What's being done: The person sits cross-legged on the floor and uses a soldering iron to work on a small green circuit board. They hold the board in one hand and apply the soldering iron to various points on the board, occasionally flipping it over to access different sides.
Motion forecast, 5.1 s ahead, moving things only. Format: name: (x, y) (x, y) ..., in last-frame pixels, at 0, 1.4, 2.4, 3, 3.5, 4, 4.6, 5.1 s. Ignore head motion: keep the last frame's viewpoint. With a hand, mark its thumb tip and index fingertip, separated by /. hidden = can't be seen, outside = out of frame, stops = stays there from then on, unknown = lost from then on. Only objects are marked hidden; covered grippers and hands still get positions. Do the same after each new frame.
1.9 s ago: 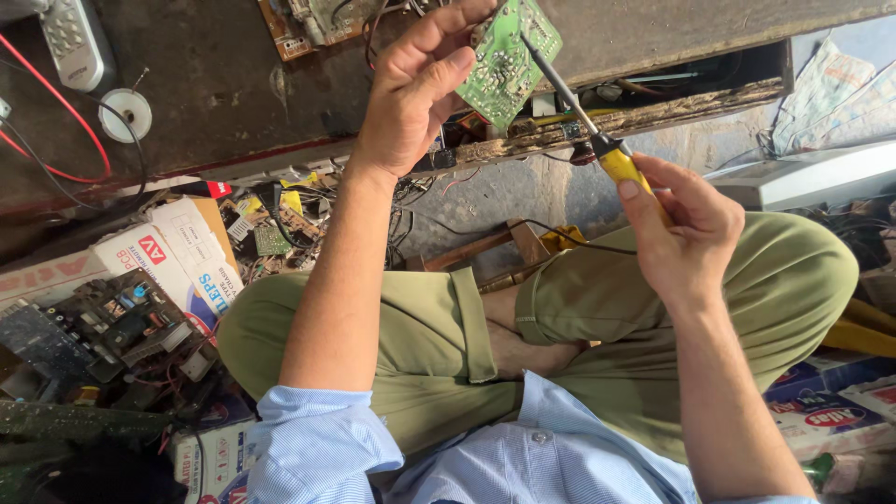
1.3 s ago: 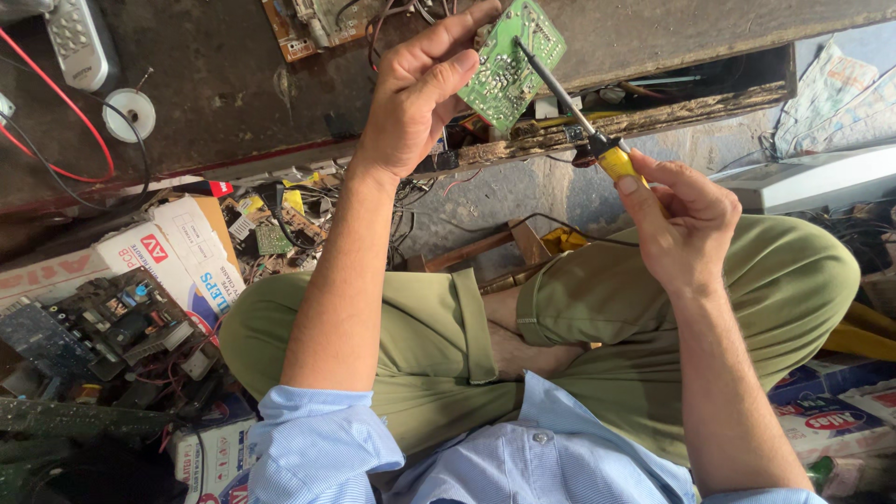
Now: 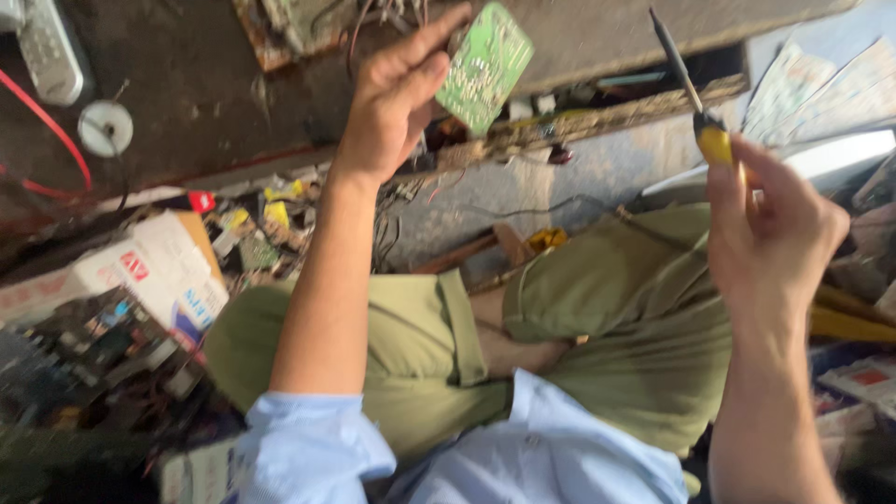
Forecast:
small green circuit board: (484, 67) (466, 91) (495, 68) (466, 96) (473, 94) stops
yellow-handled soldering iron: (708, 129) (567, 162) (563, 176) (556, 167) (551, 180) (690, 131) (566, 166) (556, 167)
left hand: (448, 66)/(465, 19) (434, 37)/(479, 51) (500, 148)/(499, 34) (429, 42)/(483, 48) (441, 45)/(482, 48) (432, 40)/(482, 37) (428, 37)/(479, 43) (429, 43)/(480, 45)
right hand: (723, 157)/(739, 133) (590, 190)/(593, 166) (581, 197)/(580, 181) (575, 197)/(577, 175) (572, 208)/(565, 189) (709, 161)/(724, 146) (588, 197)/(592, 175) (578, 195)/(576, 173)

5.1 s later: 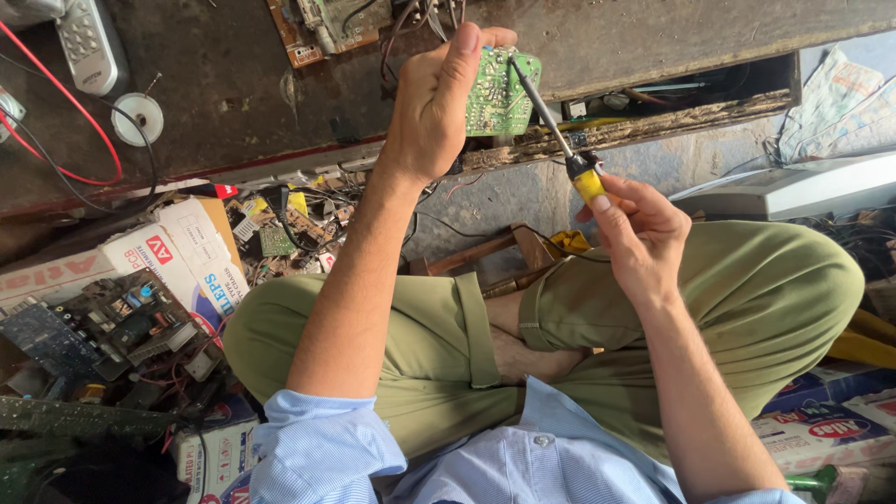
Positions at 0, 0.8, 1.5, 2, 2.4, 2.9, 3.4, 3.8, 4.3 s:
small green circuit board: (501, 92) (506, 95) (501, 93) (490, 61) (522, 81) (475, 83) stops
yellow-handled soldering iron: (581, 171) (589, 178) (731, 144) (854, 141) (880, 142) (635, 187) hidden hidden hidden
wooden tool drawer: (627, 112) (627, 112) (627, 112) (627, 112) (627, 112) (627, 112) (627, 112) (600, 118) (604, 151)
left hand: (459, 42)/(511, 44) (472, 45)/(510, 50) (453, 25)/(508, 33) (501, 107)/(480, 4) (498, 114)/(525, 33) (516, 180)/(521, 156) (541, 192)/(535, 170) (538, 190)/(521, 172) (557, 260)/(530, 243)
right hand: (601, 201)/(602, 179) (612, 210)/(611, 191) (742, 185)/(761, 162) (836, 194)/(830, 180) (842, 202)/(850, 177) (602, 179)/(609, 173) (538, 98)/(528, 95) (522, 143)/(519, 131) (737, 215)/(748, 184)

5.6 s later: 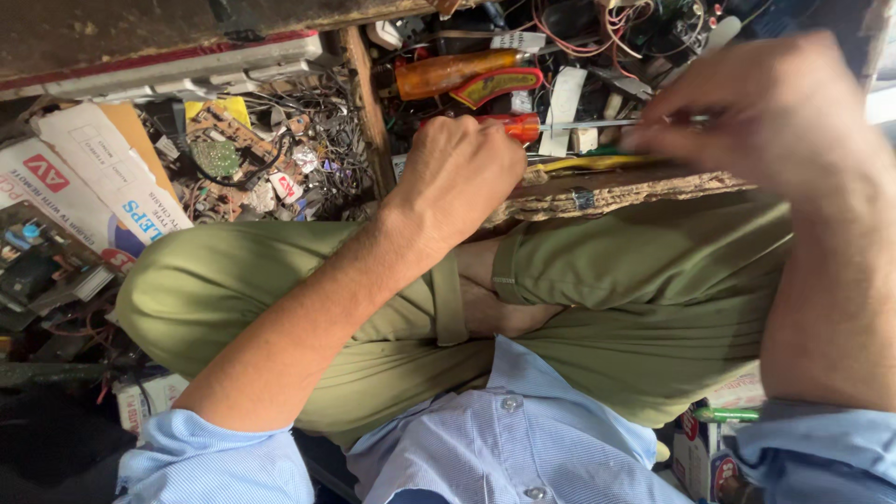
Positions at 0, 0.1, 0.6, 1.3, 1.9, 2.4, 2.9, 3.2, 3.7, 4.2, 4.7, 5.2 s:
small green circuit board: outside outside outside outside outside outside outside outside outside outside (474, 7) outside
thin metal screwdriver: hidden hidden hidden hidden hidden (654, 58) outside outside (614, 35) (603, 71) (665, 68) (560, 42)
red-handled screwdriver: (518, 127) (517, 123) (514, 123) hidden hidden (500, 131) stops
left hand: (481, 158)/(483, 166) (488, 147)/(483, 151) (497, 153)/(492, 153) (554, 123)/(546, 131) (553, 114)/(537, 122) (484, 4)/outside outside (527, 17)/outside (467, 6)/outside (495, 23)/outside (539, 60)/outside outside
right hand: (643, 137)/(654, 116) (613, 163)/(607, 141) (597, 145)/(614, 114) (554, 256)/(560, 186) (563, 236)/(564, 174) (656, 71)/(655, 66) outside outside (592, 41)/outside (624, 64)/(621, 62) (668, 54)/(649, 24) (554, 45)/(526, 40)

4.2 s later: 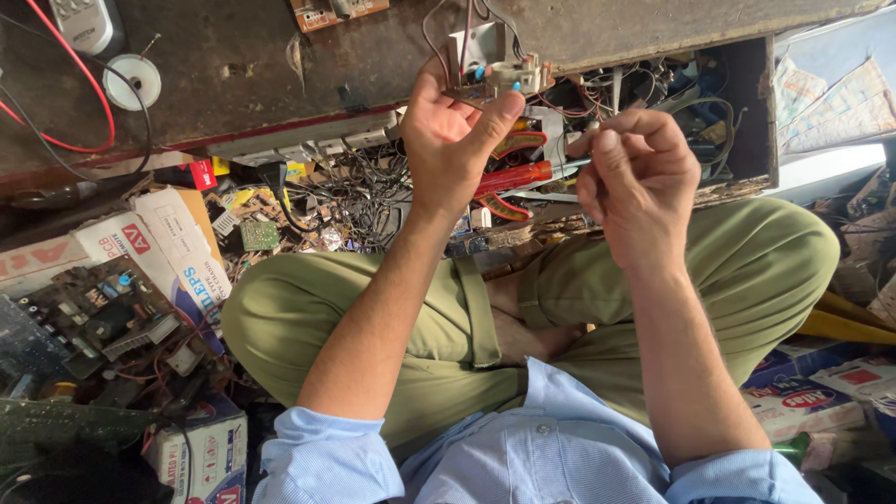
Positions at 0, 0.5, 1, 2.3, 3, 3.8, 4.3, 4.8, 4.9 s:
small green circuit board: (496, 73) (516, 81) (477, 56) (476, 68) (484, 64) stops
thin metal screwdriver: (594, 133) (638, 132) (560, 115) (586, 114) (594, 86) (623, 76) (604, 106) (589, 109) (584, 107)
left hand: (512, 105)/(477, 49) (546, 128)/(473, 33) (466, 81)/(436, 43) (451, 78)/(436, 38) (470, 75)/(448, 35) (473, 70)/(453, 38) (478, 74)/(453, 39) (483, 80)/(456, 41) (484, 74)/(460, 47)
right hand: (609, 127)/(606, 126) (639, 121)/(621, 103) (556, 117)/(535, 116) (568, 112)/(596, 101) (600, 82)/(608, 72) (642, 112)/(641, 82) (601, 109)/(627, 98) (571, 105)/(596, 98) (563, 101)/(585, 94)

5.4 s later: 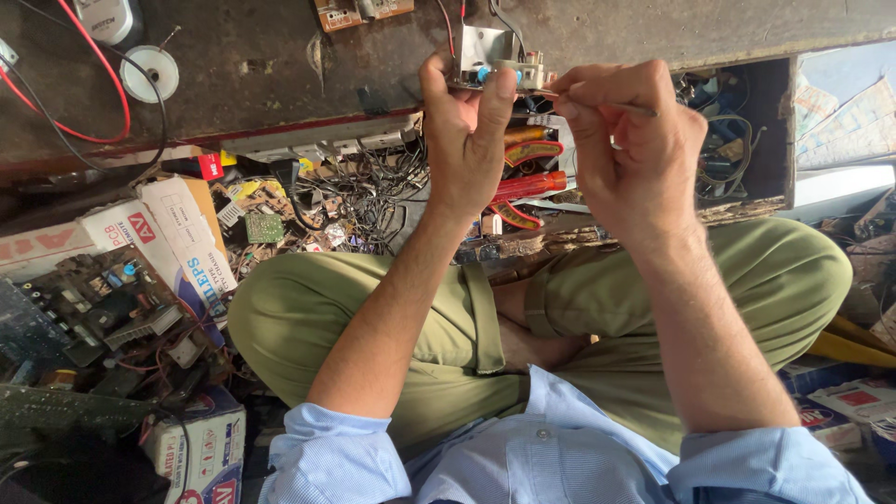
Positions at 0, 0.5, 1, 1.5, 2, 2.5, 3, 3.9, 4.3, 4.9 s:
small green circuit board: (504, 70) (502, 60) (526, 39) (528, 14) (534, 45) (516, 47) (523, 48) (511, 44) (507, 43) (502, 40)
yellow-handled soldering iron: hidden hidden hidden hidden hidden hidden hidden hidden (753, 192) (871, 46)
wooden tool drawer: (609, 154) (609, 154) (609, 154) (609, 154) (609, 154) (611, 162) (612, 135) (616, 113) stops
thin metal screwdriver: (595, 101) (588, 72) hidden hidden hidden hidden hidden outside outside outside
left hand: (502, 83)/(476, 55) (507, 66)/(472, 36) (502, 47)/(469, 36) outside outside outside/(458, 2) outside/(484, 3) outside outside outside
right hand: (567, 86)/(590, 85) (578, 68)/(587, 60) (606, 14)/(602, 6) (554, 24)/(548, 10) (589, 212)/(686, 176) (537, 271)/(671, 251) (531, 195)/(686, 168) (538, 114)/(533, 121) (762, 193)/(712, 189) (878, 52)/(851, 96)

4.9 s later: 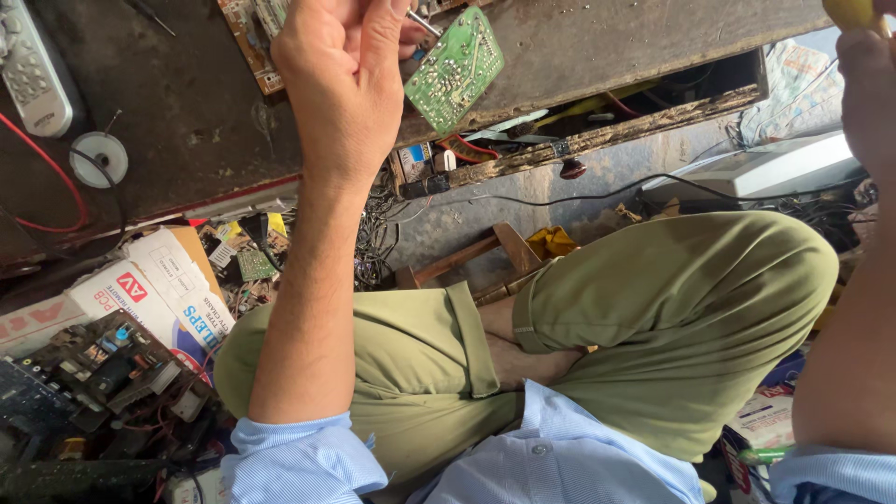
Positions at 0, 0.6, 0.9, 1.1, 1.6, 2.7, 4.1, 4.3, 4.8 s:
yellow-handled soldering iron: (848, 11) (778, 90) (598, 158) (568, 154) (552, 153) (553, 159) (546, 160) (540, 157) (697, 161)
thin metal screwdriver: (421, 22) (428, 24) (429, 21) (431, 23) (433, 24) (439, 28) (431, 26) (431, 27) (436, 32)
left hand: outside outside outside/(404, 4) outside/(404, 1) outside/(408, 2) outside outside/(409, 5) outside/(411, 3) outside/(423, 7)
right hand: (857, 17)/(835, 64) (788, 125)/(787, 112) (618, 189)/(633, 162) (583, 188)/(595, 160) (567, 183)/(574, 157) (569, 189)/(575, 163) (562, 192)/(567, 163) (557, 187)/(557, 160) (700, 198)/(709, 168)

